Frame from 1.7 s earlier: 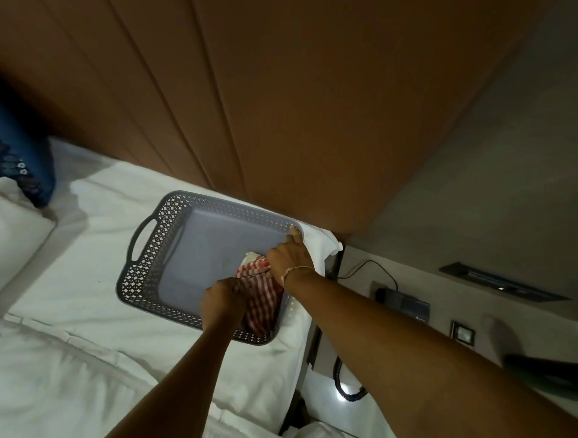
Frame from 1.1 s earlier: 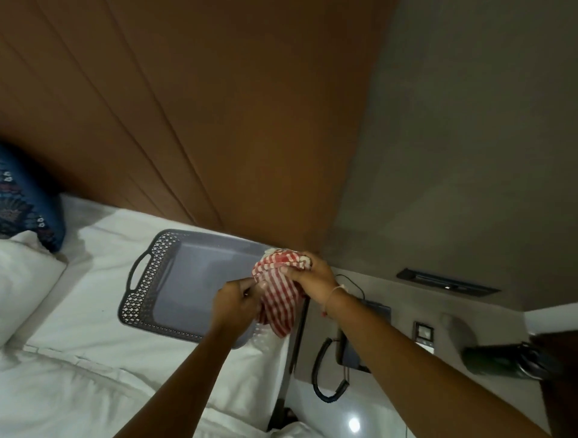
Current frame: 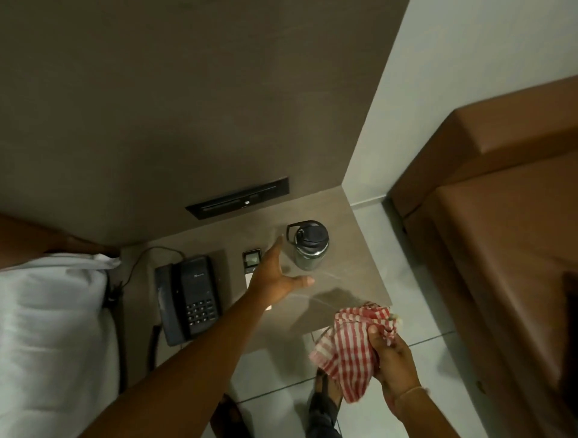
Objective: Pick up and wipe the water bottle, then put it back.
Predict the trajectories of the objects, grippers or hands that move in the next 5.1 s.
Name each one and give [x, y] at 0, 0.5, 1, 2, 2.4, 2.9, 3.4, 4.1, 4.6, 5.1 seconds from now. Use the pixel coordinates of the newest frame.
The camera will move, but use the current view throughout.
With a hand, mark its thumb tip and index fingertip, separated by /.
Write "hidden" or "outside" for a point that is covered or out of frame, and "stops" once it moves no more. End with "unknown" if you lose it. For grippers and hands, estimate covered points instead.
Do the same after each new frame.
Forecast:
red and white checked rag: [354, 348] [361, 348] [389, 336] hidden hidden hidden hidden hidden hidden hidden
green water bottle with black cap: [310, 246] [314, 241] [309, 254] [300, 310] [300, 327] [301, 339] [279, 282] [260, 252] [272, 267] [270, 275]
left hand: [316, 283]/[285, 239] [329, 250]/[311, 218] [320, 230]/[308, 211] unknown
right hand: [370, 326]/[366, 323] [380, 328]/[376, 325] [411, 316]/[405, 311] unknown

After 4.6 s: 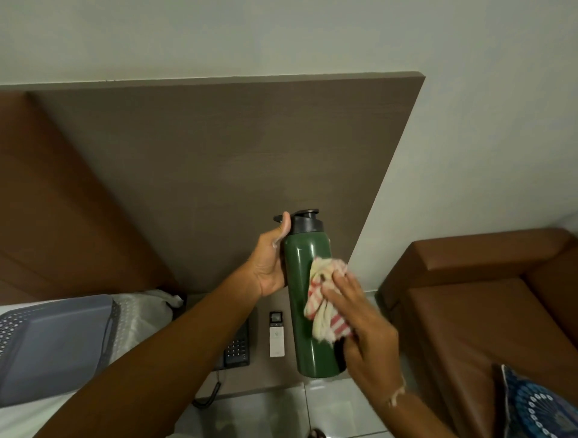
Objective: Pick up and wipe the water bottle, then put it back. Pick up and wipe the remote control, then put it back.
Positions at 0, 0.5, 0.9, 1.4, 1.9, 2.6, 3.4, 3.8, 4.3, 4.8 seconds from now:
red and white checked rag: [326, 300] [342, 289] [318, 308] [330, 369] [362, 351] [360, 346] [351, 355] [352, 352] [287, 272] [304, 285]
green water bottle with black cap: [312, 296] [307, 301] [304, 300] [304, 285] [311, 305] [314, 316] stops
white and black remote control: [276, 334] [276, 334] [276, 334] [276, 334] [276, 334] [276, 334] [276, 330] [276, 329] [275, 315] [258, 312]
left hand: [296, 214]/[325, 235] [304, 223]/[319, 241] [311, 238]/[303, 245] [310, 242]/[299, 238] [323, 307]/[310, 289] [326, 323]/[314, 302] [288, 336]/[268, 332] [289, 335]/[282, 326] [266, 298]/[290, 309] [242, 300]/[274, 304]
right hand: [337, 315]/[330, 282] [354, 304]/[342, 275] [311, 360]/[290, 318] [338, 376]/[318, 372] [370, 341]/[369, 337] [371, 335]/[369, 329] [358, 347]/[355, 338] [358, 342]/[358, 336] [291, 288]/[290, 266] [324, 315]/[301, 285]

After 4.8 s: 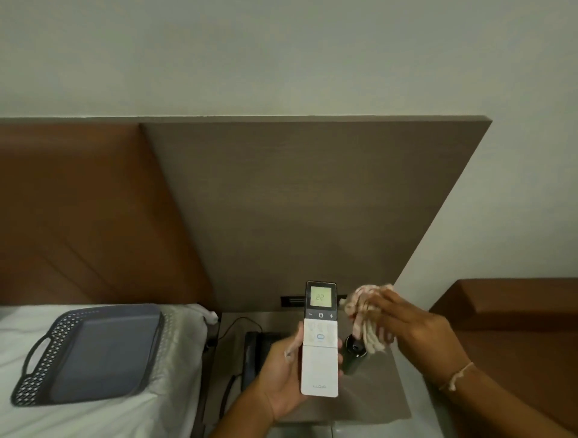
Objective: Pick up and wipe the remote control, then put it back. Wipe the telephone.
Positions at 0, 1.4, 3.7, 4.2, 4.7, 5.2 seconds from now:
red and white checked rag: [368, 315] [342, 376] [329, 399] [284, 376] [274, 350] [259, 350]
white and black remote control: [321, 339] [323, 318] [306, 361] stops
left hand: [308, 325]/[337, 332] [311, 304]/[338, 318] [255, 359]/[255, 349] [241, 365]/[230, 342] [243, 370]/[231, 344] [242, 371]/[230, 346]
right hand: [388, 350]/[367, 316] [334, 420]/[357, 333] [337, 389]/[340, 386] [289, 371]/[288, 361] [278, 352]/[275, 337] [263, 367]/[249, 358]

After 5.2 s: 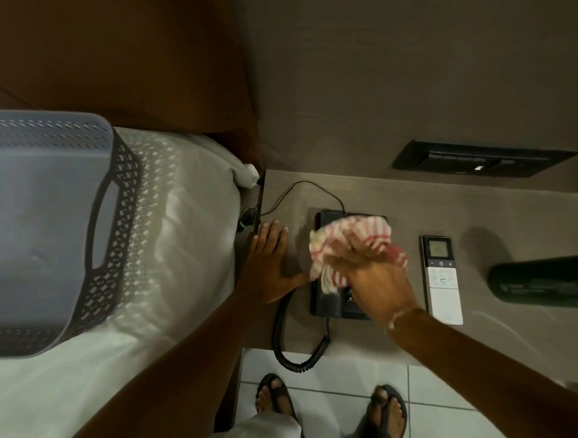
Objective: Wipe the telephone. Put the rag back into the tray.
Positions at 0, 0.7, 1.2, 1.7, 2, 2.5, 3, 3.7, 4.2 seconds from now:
red and white checked rag: [352, 246] [347, 219] [351, 319] [358, 238] [361, 312] [348, 226] [362, 304] [384, 321] [368, 322]
right hand: [361, 278]/[330, 259] [350, 235]/[325, 212] [351, 376]/[332, 350] [359, 276]/[332, 242] [360, 361]/[337, 337] [347, 249]/[320, 224] [385, 325]/[356, 301] [375, 367]/[358, 324] [376, 347]/[367, 315]

